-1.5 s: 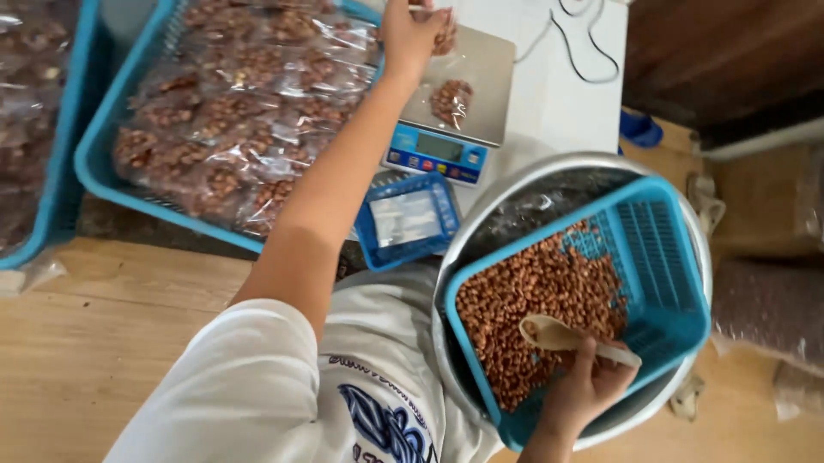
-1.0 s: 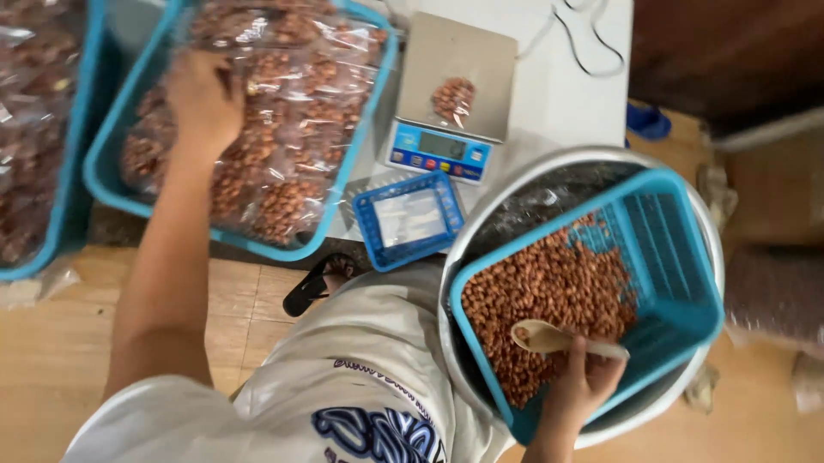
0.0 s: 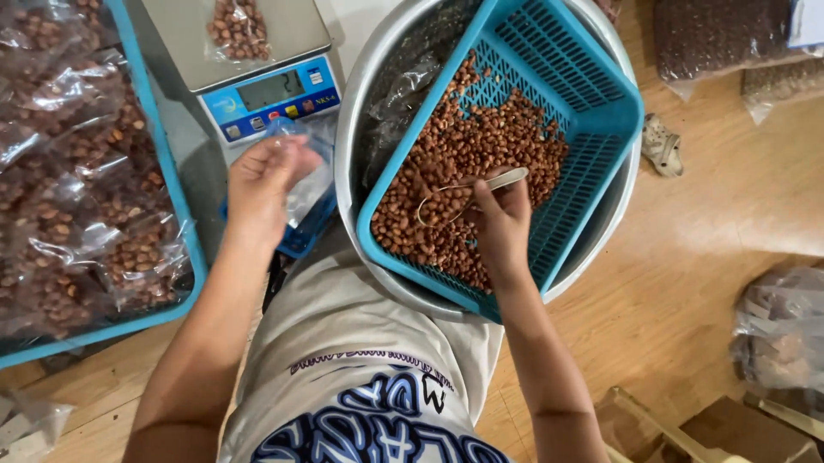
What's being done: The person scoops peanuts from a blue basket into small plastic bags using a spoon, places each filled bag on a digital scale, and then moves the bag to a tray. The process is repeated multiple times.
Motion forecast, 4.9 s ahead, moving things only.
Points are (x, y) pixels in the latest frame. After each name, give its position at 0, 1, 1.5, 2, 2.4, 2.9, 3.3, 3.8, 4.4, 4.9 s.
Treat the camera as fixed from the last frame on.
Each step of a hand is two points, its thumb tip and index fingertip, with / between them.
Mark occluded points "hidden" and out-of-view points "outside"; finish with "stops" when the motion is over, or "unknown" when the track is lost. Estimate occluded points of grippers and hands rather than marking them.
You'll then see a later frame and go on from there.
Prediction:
cream plastic spoon: (466, 195) (498, 200) (488, 189) (540, 195) (559, 179) (498, 198) (485, 177) (475, 186) stops
small clear peanut bag: (238, 30) (238, 30) (238, 30) (238, 30) (238, 30) (250, 25) (262, 20) (443, 250) (447, 267) (447, 266)
small clear peanut bag: (301, 161) (469, 198) (444, 196) (466, 210) (462, 213) (239, 23) (242, 27) (247, 34) stops
left hand: (300, 146)/(303, 142) (468, 182)/(474, 181) (437, 191)/(437, 174) (474, 222)/(477, 185) (472, 209)/(475, 186) outside outside/(238, 7) (454, 234)/(458, 217) (463, 243)/(472, 237) (458, 246)/(461, 242)
right hand: (484, 181)/(492, 178) (502, 206)/(508, 185) (504, 181)/(517, 177) (552, 188)/(568, 195) (588, 174)/(604, 174) (514, 188)/(522, 183) (503, 168)/(515, 162) (493, 174)/(504, 173) stops

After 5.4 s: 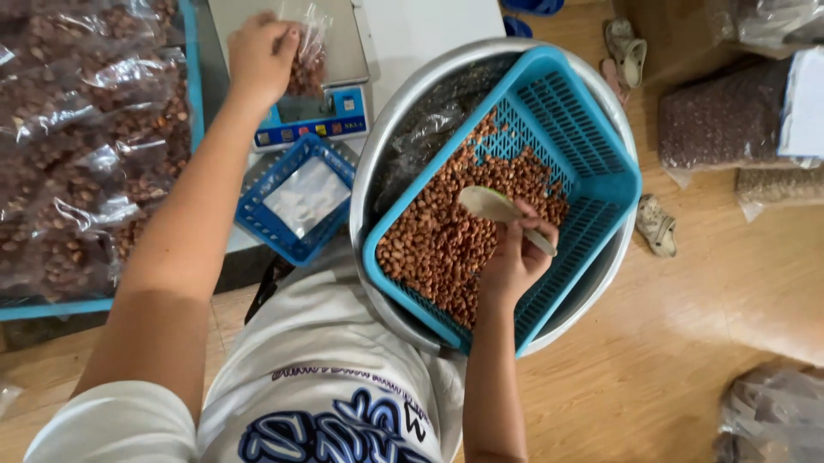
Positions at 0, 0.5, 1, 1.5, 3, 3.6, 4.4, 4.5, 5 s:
cream plastic spoon: (502, 212) (488, 217) (480, 220) (466, 229) (470, 224) (530, 171) (478, 250) (493, 244) (537, 242)
small clear peanut bag: (304, 62) (287, 47) (287, 47) (287, 47) hidden hidden hidden hidden hidden
small clear peanut bag: (328, 64) (357, 72) (444, 273) (441, 289) hidden hidden hidden hidden hidden
small clear peanut bag: hidden hidden hidden hidden hidden hidden (333, 186) (389, 195) (485, 255)
left hand: (296, 29)/(299, 34) (332, 44)/(336, 36) (453, 253)/(446, 252) (455, 256)/(459, 269) (22, 29)/outside (109, 33)/(88, 40) (326, 161)/(327, 154) (382, 185)/(377, 170) (484, 255)/(490, 220)
right hand: (515, 224)/(523, 226) (504, 221)/(513, 225) (500, 219)/(510, 223) (486, 221)/(495, 225) (482, 225)/(489, 220) (537, 174)/(542, 181) (491, 248)/(503, 246) (506, 241)/(520, 238) (538, 241)/(550, 248)

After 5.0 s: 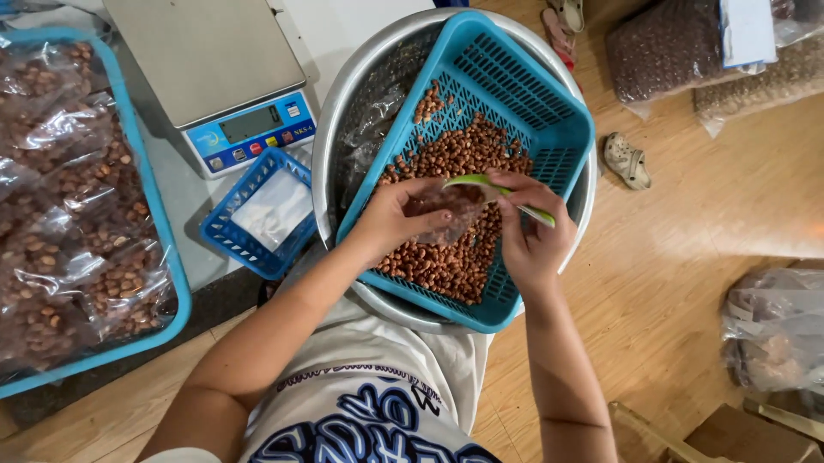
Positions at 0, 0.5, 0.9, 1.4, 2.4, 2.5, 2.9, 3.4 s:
cream plastic spoon: (496, 192) (539, 162) (492, 242) (435, 209) (501, 183) (502, 180) (492, 207) (501, 221)
small clear peanut bag: (445, 213) (370, 145) (224, 62) (215, 58) (215, 58) (215, 58) (157, 36) (87, 9)
small clear peanut bag: hidden hidden hidden hidden (441, 225) (443, 228) (250, 79) (224, 69)
left hand: (453, 217)/(452, 184) (374, 122)/(372, 121) (207, 15)/(191, 13) (288, 222)/(304, 200) (442, 216)/(443, 187) (447, 220)/(445, 193) (228, 47)/(237, 54) outside
right hand: (496, 191)/(508, 194) (550, 158)/(556, 158) (498, 235)/(505, 235) (440, 200)/(448, 195) (513, 174)/(525, 176) (518, 167)/(531, 166) (508, 201)/(517, 200) (511, 215)/(521, 212)

